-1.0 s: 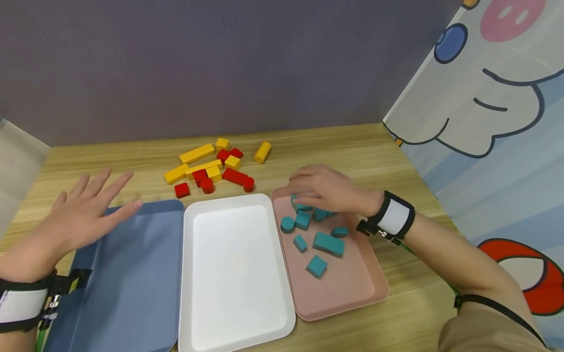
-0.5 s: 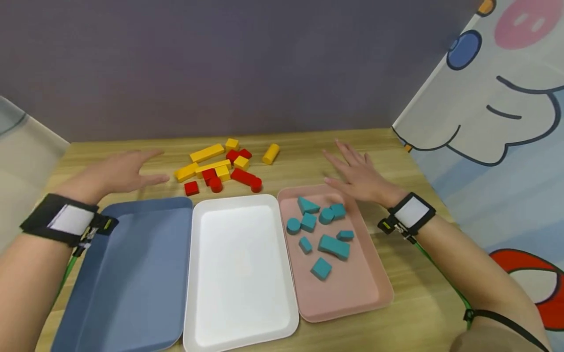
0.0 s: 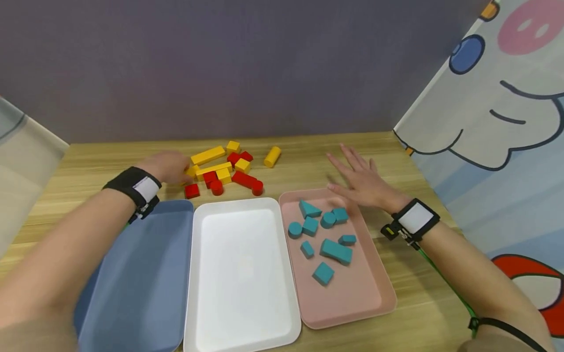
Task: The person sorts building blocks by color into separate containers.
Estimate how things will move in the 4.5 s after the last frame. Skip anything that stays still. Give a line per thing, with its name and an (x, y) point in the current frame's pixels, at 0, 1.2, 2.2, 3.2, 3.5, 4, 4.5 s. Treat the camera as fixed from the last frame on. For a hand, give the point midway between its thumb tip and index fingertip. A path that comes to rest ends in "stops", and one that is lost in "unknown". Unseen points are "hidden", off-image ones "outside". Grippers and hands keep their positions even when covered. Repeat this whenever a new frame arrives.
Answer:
short yellow rectangular block: (190, 172) (128, 232) (126, 251) stops
long yellow plank block: (214, 168) (214, 168) (214, 168) (216, 168) (208, 166) (169, 198) (164, 228)
left hand: (188, 181) (129, 241) (149, 218) (201, 178) (190, 172) (148, 208) (150, 235)

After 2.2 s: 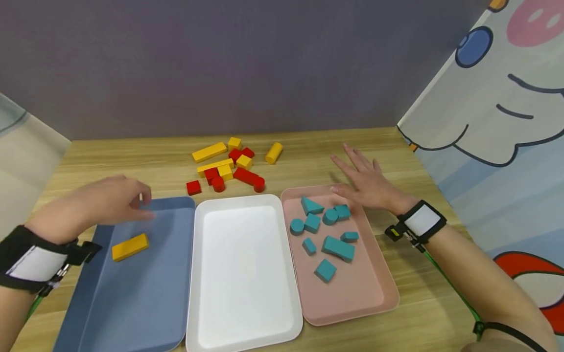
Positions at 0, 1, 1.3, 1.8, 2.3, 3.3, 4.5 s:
long yellow plank block: (215, 165) (217, 165) (209, 163) (170, 196) (165, 226) (166, 238) (166, 238)
left hand: (151, 216) (202, 176) (191, 169) (150, 206) (152, 233) (169, 175) (190, 162)

